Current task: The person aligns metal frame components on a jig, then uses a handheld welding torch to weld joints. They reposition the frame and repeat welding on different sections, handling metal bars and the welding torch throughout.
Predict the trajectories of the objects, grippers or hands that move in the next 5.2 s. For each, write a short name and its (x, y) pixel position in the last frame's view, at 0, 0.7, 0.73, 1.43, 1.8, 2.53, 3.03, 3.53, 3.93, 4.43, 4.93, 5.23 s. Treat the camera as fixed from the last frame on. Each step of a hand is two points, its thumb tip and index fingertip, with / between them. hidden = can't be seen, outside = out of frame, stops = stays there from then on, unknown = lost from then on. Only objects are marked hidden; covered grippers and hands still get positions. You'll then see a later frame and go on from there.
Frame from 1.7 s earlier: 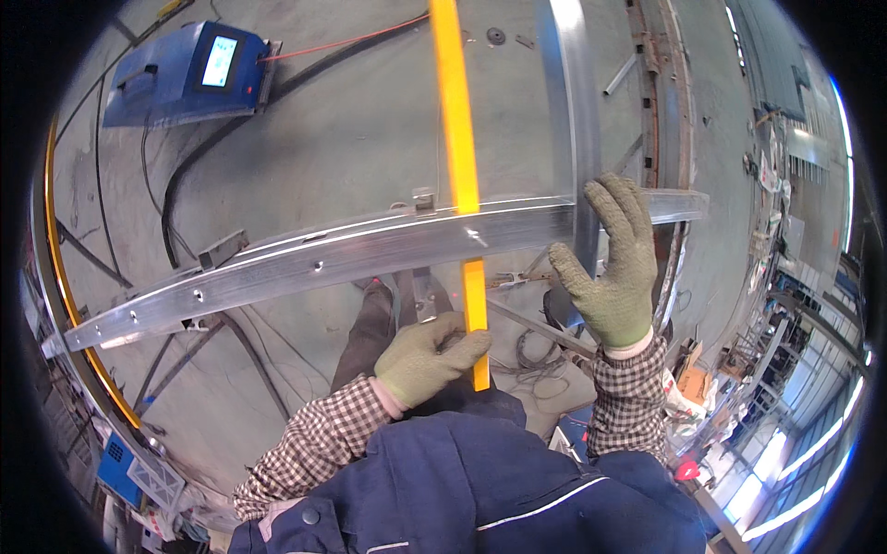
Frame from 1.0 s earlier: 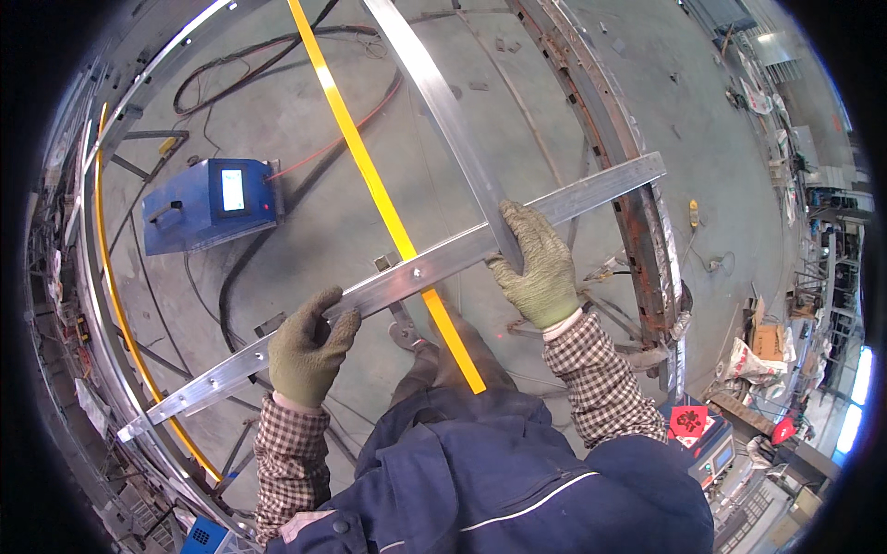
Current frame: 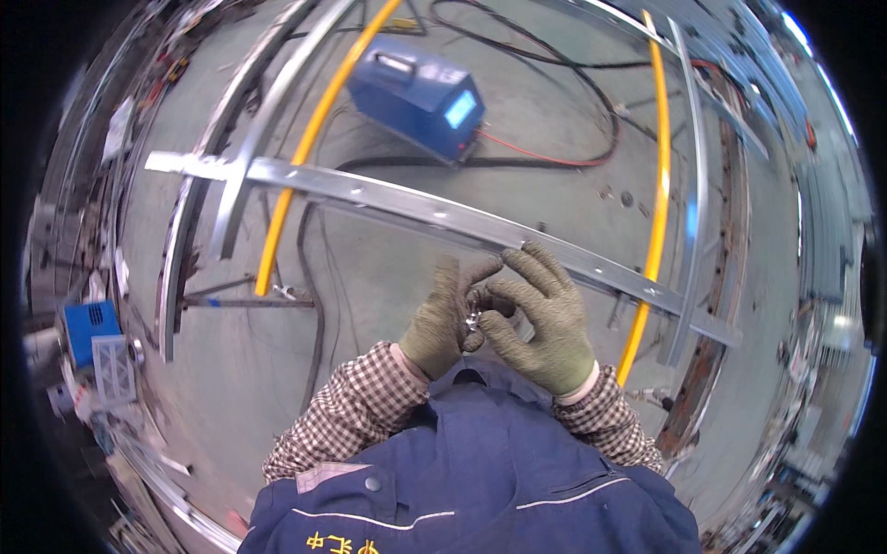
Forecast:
thin yellow bar: (322, 108) (322, 108) (322, 108) (318, 88) (333, 100) (339, 103) (343, 97) (345, 102) (351, 104) (349, 121) (351, 129) (350, 134)
handful of silver rivets: (473, 320) (318, 253) (315, 252) hidden hidden hidden hidden hidden hidden hidden hidden hidden
left hand: (438, 254)/(503, 267) (293, 226)/(335, 223) (288, 224)/(332, 220) (278, 229)/(282, 237) (305, 246)/(294, 255) (304, 261)/(297, 253) (306, 229)/(300, 230) (309, 227)/(301, 225) (316, 237)/(309, 232) stops
right hand: (492, 316)/(497, 285) (316, 233)/(317, 227) (316, 239)/(314, 230) (337, 155)/(342, 159) (339, 154)/(345, 155) (342, 147)/(349, 156) (353, 179)/(365, 186) (355, 184)/(368, 196) (359, 195)/(372, 207) (352, 192)/(365, 205) (344, 189)/(363, 200) (345, 188)/(360, 201)

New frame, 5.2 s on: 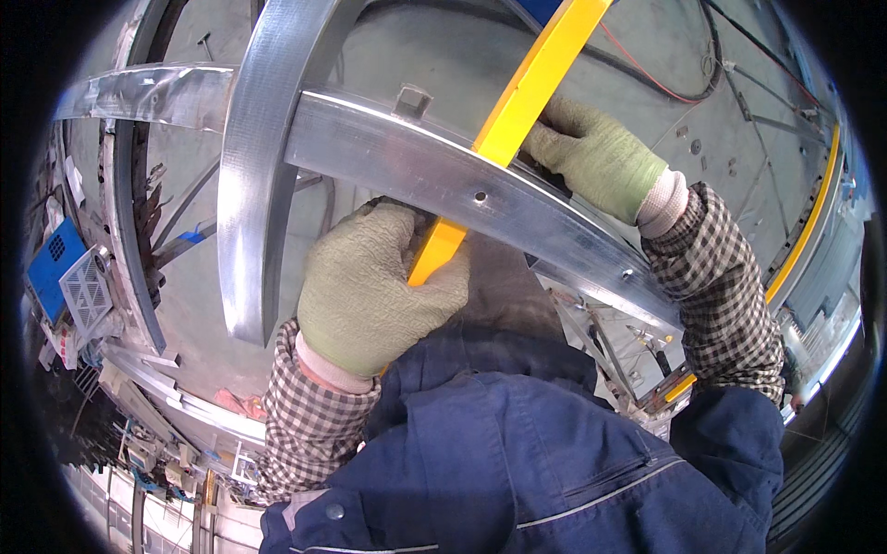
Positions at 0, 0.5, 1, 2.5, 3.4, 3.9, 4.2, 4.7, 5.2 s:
thin yellow bar: (571, 30) (597, 15) outside outside stops
long silver rail with holes: (624, 274) (624, 274) (624, 274) (677, 307) (662, 295) (650, 285) (649, 263) (666, 268) (666, 268)
small silver rivet: hidden (634, 161) (521, 201) (502, 198) (502, 198) (502, 198) (502, 198) hidden hidden
left hand: (456, 255)/(433, 219) (474, 257)/(447, 221) (487, 251)/(460, 223) (303, 182)/(270, 172) outside (341, 46)/(301, 43) (348, 23)/(301, 29) (299, 213)/(328, 196) (522, 294)/(512, 277)
right hand: (516, 129)/(521, 146) (657, 147)/(651, 129) (544, 207)/(561, 183) (519, 222)/(556, 159) (517, 239)/(546, 163) (508, 235)/(532, 160) (504, 210)/(537, 132) (525, 354)/(538, 315) (549, 360)/(559, 324)

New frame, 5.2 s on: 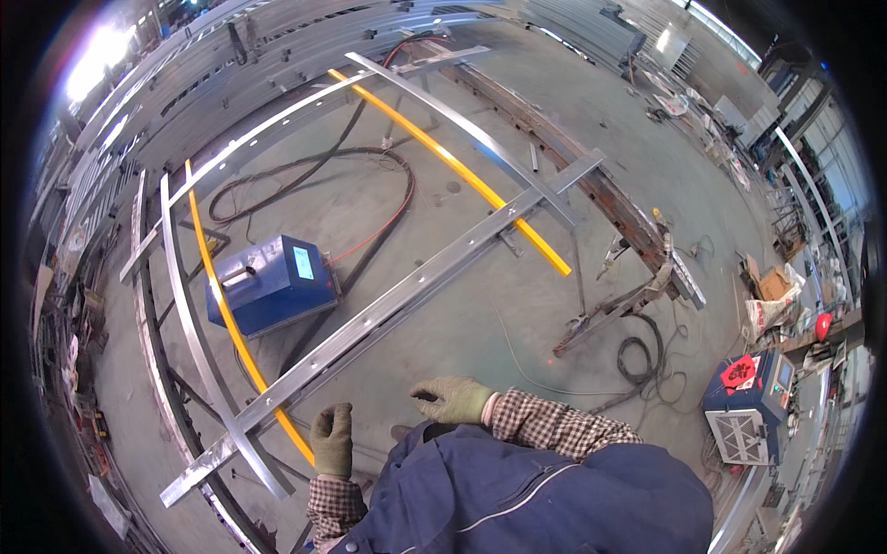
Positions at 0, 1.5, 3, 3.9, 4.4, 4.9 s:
plain silver square tube: (464, 123) (464, 123) (461, 133) (445, 120) (447, 130) (452, 141)
left hand: (342, 408)/(344, 408) (536, 276)/(543, 286) (460, 216)/(452, 219) (464, 226)/(456, 234) (460, 227)/(455, 235) (449, 228)/(441, 236)
right hand: (420, 406)/(414, 390) (540, 310)/(533, 304) (554, 238)/(566, 215) (538, 207)/(546, 188) (502, 185)/(497, 190) (501, 179)/(498, 185)

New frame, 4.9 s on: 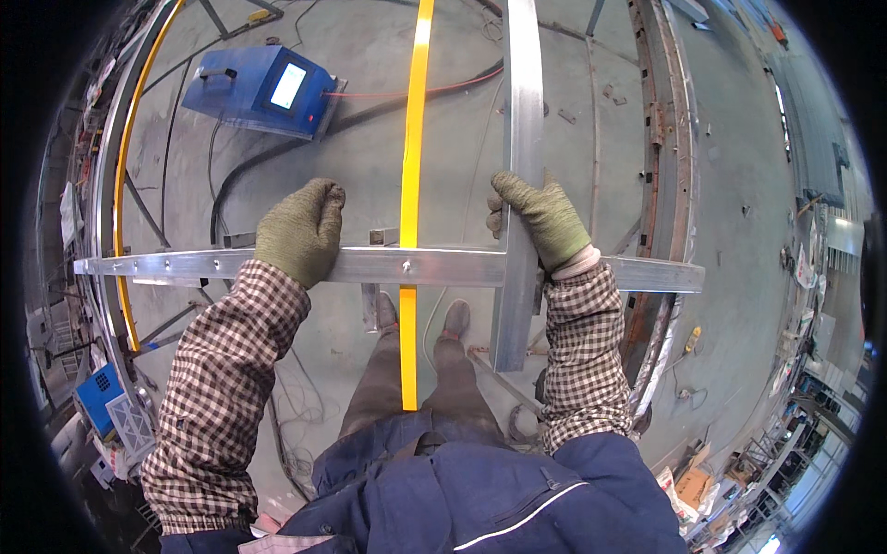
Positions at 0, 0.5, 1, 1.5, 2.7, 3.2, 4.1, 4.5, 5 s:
plain silver square tube: (524, 55) (528, 68) (528, 80) (539, 87) (527, 106) (523, 97) (529, 66) (538, 62) (536, 28)
left hand: (338, 195)/(332, 193) (338, 195)/(333, 192) (336, 196)/(331, 190) (332, 194)/(329, 187) (330, 190)/(326, 180) (330, 187)/(326, 178) (353, 182)/(347, 176) (371, 180)/(364, 174) (354, 195)/(350, 192)
right hand: (496, 178)/(502, 177) (527, 121)/(507, 131) (527, 138)/(504, 151) (529, 153)/(505, 171) (503, 159)/(496, 168) (514, 149)/(506, 161) (509, 150)/(563, 122) (525, 154)/(573, 129) (492, 178)/(471, 124)

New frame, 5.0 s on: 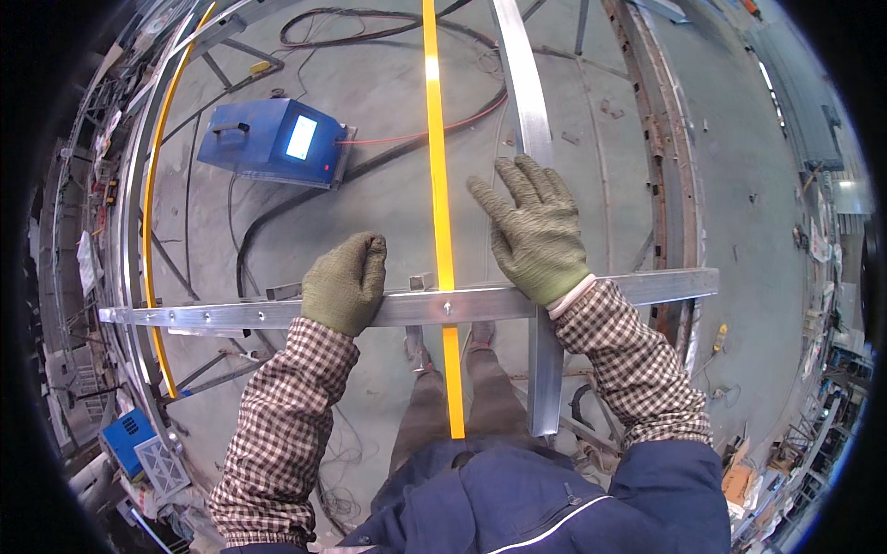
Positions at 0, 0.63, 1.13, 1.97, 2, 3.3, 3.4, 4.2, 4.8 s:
plain silver square tube: (524, 76) (467, 41) (442, 31) (295, 36) stops
plain silver square tube: (133, 187) (133, 187) (133, 187) (128, 180) (128, 177) (153, 175) (160, 195) (144, 223) (142, 206)
left hand: (380, 247)/(376, 243) (392, 239)/(388, 234) (276, 375)/(281, 361) (171, 377)/(189, 371) (172, 377)/(190, 372) (186, 374)/(198, 380) (193, 375)/(202, 380) (183, 363)/(198, 362) (196, 369)/(209, 371)
right hand: (504, 218)/(479, 170) (492, 199)/(458, 185) (517, 172)/(511, 153) (147, 259)/(157, 236) (147, 256)/(160, 231) (155, 217)/(171, 215) (151, 226)/(168, 210) (162, 322)/(152, 299) (152, 328)/(157, 294)

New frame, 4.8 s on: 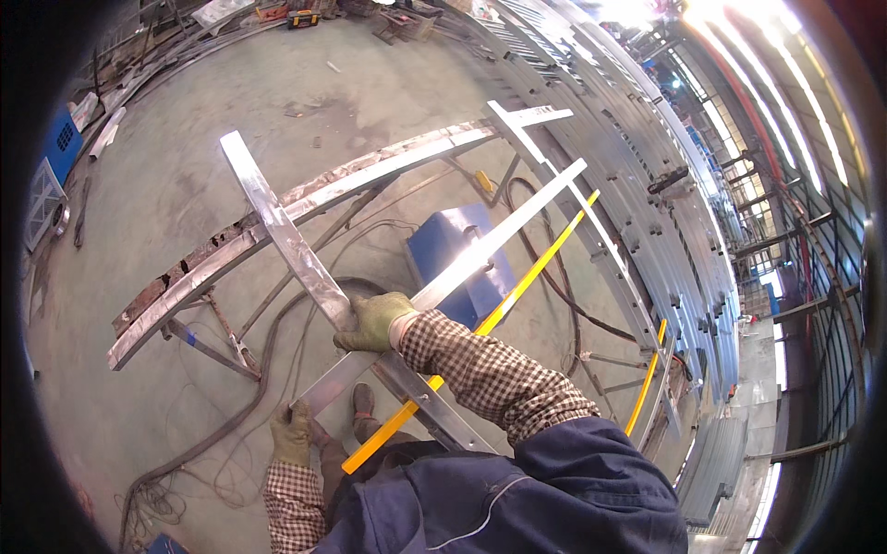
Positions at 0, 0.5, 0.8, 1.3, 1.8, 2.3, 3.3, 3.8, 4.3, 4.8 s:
plain silver square tube: (474, 259) (465, 264) (464, 266) (444, 282) (446, 282) (440, 284) (478, 254) (478, 252) (535, 285) (535, 285)
left hand: (292, 396)/(299, 408) (303, 411)/(308, 418) (288, 408)/(293, 421) (302, 413)/(306, 419) (256, 420)/(277, 432) (305, 376)/(303, 372) (364, 327)/(337, 300) (365, 281)/(349, 277) (476, 527)/(463, 533) outside
right hand: (340, 342)/(361, 307) (335, 335)/(362, 305) (328, 340)/(349, 301) (353, 287)/(367, 260) (413, 280)/(412, 266) (473, 414)/(479, 396) (496, 444)/(498, 436) (479, 482)/(491, 471) outside/(424, 543) outside

